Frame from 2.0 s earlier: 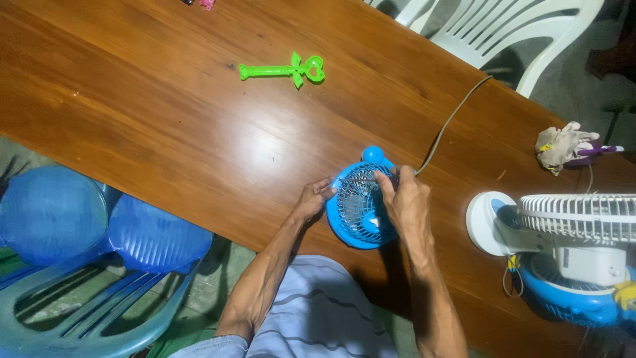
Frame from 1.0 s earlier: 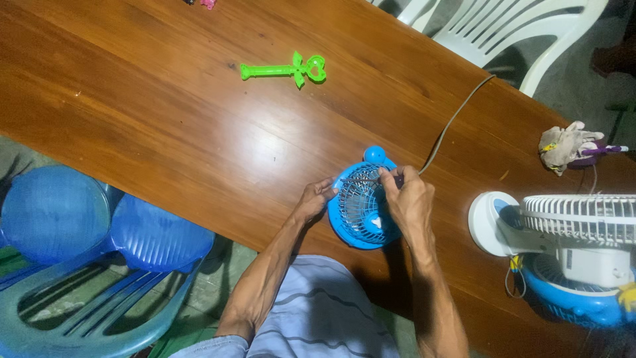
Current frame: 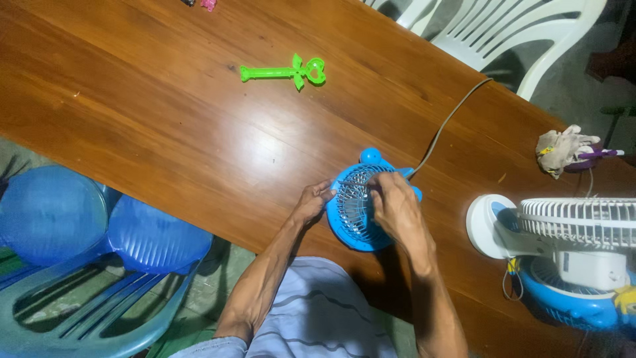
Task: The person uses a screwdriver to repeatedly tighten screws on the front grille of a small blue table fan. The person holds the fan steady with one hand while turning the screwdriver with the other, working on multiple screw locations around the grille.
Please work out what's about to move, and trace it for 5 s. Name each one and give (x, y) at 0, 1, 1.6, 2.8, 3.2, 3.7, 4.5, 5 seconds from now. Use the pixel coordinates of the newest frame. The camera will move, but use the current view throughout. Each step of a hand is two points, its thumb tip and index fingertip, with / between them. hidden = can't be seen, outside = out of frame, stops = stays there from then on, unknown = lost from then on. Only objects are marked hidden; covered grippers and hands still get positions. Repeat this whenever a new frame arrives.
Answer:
small blue table fan: (364, 205) (366, 205) (374, 205) (374, 205) (381, 202) stops
purple-handled screwdriver: (374, 184) (382, 184) (382, 185) (443, 239) (424, 248) (414, 242) (410, 249) (412, 252)
left hand: (335, 192)/(338, 181) (332, 187)/(328, 172) (298, 170)/(297, 173) (319, 203)/(316, 205) (338, 228)/(342, 231) (343, 229)/(342, 222) stops
right hand: (371, 187)/(374, 180) (383, 183)/(387, 177) (383, 185)/(388, 180) (444, 233)/(452, 229) (424, 242)/(433, 240) (414, 239)/(423, 236) (407, 245)/(419, 242) (412, 247)/(424, 246)

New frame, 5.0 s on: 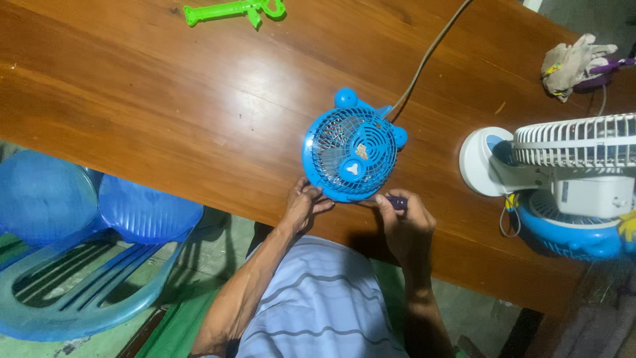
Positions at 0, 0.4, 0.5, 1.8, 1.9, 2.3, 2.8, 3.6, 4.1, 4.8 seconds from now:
purple-handled screwdriver: (382, 202) (388, 201) (390, 201) (375, 199) (374, 201) (378, 200) (372, 202) (375, 201) (375, 200) (369, 205)
left hand: (319, 188)/(318, 177) (319, 186)/(319, 176) (319, 186)/(319, 176) (334, 192)/(343, 194) stops
right hand: (381, 197)/(394, 195) (387, 196)/(400, 193) (388, 196)/(402, 193) (367, 194)/(382, 196) (365, 197)/(378, 194) (372, 191)/(390, 198) (369, 197)/(379, 199) (371, 195)/(384, 197) (374, 195)/(389, 198) (368, 206)/(378, 201)

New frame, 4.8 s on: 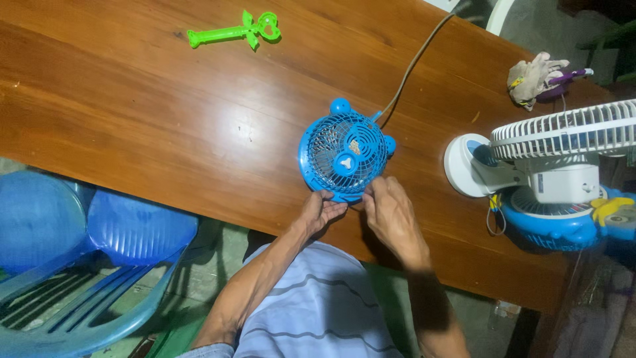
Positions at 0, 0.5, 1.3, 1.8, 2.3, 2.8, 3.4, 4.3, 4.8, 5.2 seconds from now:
purple-handled screwdriver: (366, 194) (369, 192) (369, 192) (371, 191) (371, 190) (368, 191) (373, 188) (375, 186) (388, 190) (379, 190)
left hand: (329, 193)/(338, 194) (330, 194)/(338, 194) (328, 193)/(336, 194) (327, 193)/(335, 194) (327, 193)/(334, 193) (326, 191)/(334, 192) (326, 190)/(333, 192) (326, 188)/(334, 190) (319, 193)/(325, 198) (324, 192)/(331, 197)
right hand: (365, 194)/(373, 189) (365, 192)/(375, 187) (363, 192)/(374, 185) (369, 186)/(381, 185) (371, 185)/(381, 183) (367, 193)/(369, 183) (368, 188)/(374, 177) (372, 190)/(377, 173) (388, 187)/(393, 174) (380, 187)/(383, 176)

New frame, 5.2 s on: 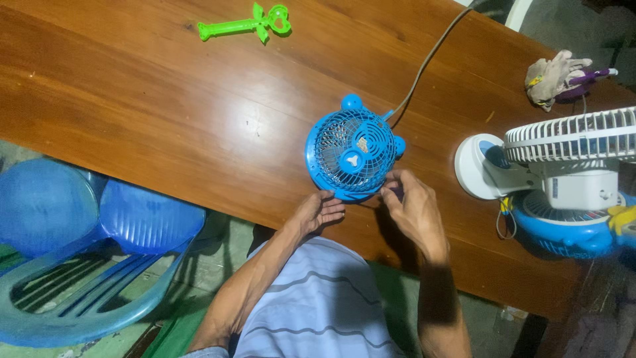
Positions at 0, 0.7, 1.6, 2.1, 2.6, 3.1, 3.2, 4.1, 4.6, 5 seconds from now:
purple-handled screwdriver: (385, 192) (382, 190) (379, 190) (381, 190) (393, 196) (388, 196) (381, 195) (370, 195) (380, 193) (397, 192)
left hand: (330, 191)/(337, 197) (329, 189)/(338, 194) (329, 189)/(338, 195) (328, 188)/(337, 193) (330, 201)/(333, 206) (335, 193)/(337, 198) (334, 193)/(337, 197) (332, 192)/(338, 196) (333, 192)/(336, 196) (323, 185)/(325, 189)
right hand: (386, 189)/(390, 177) (377, 183)/(389, 184) (378, 191)/(382, 181) (374, 193)/(382, 182) (394, 192)/(400, 183) (387, 196)/(391, 185) (383, 199)/(387, 184) (371, 198)/(374, 186) (381, 197)/(385, 187) (396, 191)/(405, 179)

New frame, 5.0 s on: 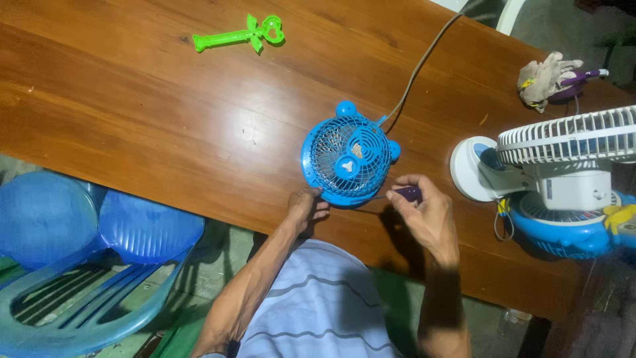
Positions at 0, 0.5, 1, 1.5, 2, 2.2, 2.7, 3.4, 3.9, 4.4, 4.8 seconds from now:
small blue table fan: (346, 159) (351, 165) (350, 166) (362, 171) (357, 171) (357, 172) (359, 175) (355, 173) stops
purple-handled screwdriver: (392, 195) (409, 177) (396, 166) (386, 140) (369, 109) (363, 104) (360, 99) (347, 106) stops
left hand: (320, 188)/(323, 192) (335, 202)/(334, 205) (311, 175)/(313, 173) (328, 194)/(331, 193) (324, 145)/(327, 147) (329, 137)/(332, 140) (333, 136)/(334, 135) stops
right hand: (391, 194)/(400, 182) (408, 172)/(418, 166) (399, 156)/(411, 150) (389, 130)/(400, 126) (367, 99)/(380, 97) (365, 94)/(377, 93) (356, 94)/(368, 95) (342, 90)/(363, 105) (342, 90)/(364, 112) (347, 85)/(362, 110) (344, 87)/(358, 106)

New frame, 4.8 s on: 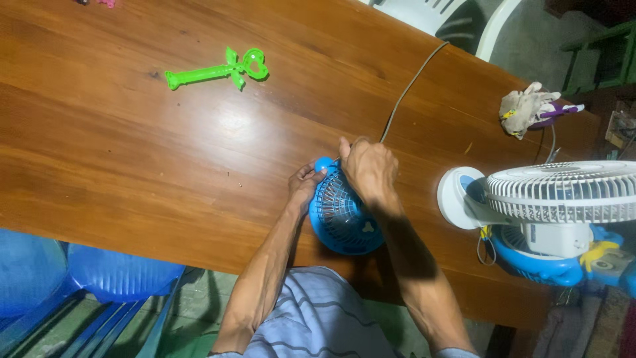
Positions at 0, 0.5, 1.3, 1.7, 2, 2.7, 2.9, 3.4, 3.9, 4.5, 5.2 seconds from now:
right hand: (341, 139)/(355, 154) (341, 150)/(355, 147) (344, 153)/(345, 147) (344, 154)/(342, 146) (342, 149)/(350, 147) (343, 151)/(357, 149) (339, 160)/(341, 153) (342, 153)/(355, 150) (345, 157)/(349, 152) (342, 154)/(355, 148) (344, 153)/(353, 149)

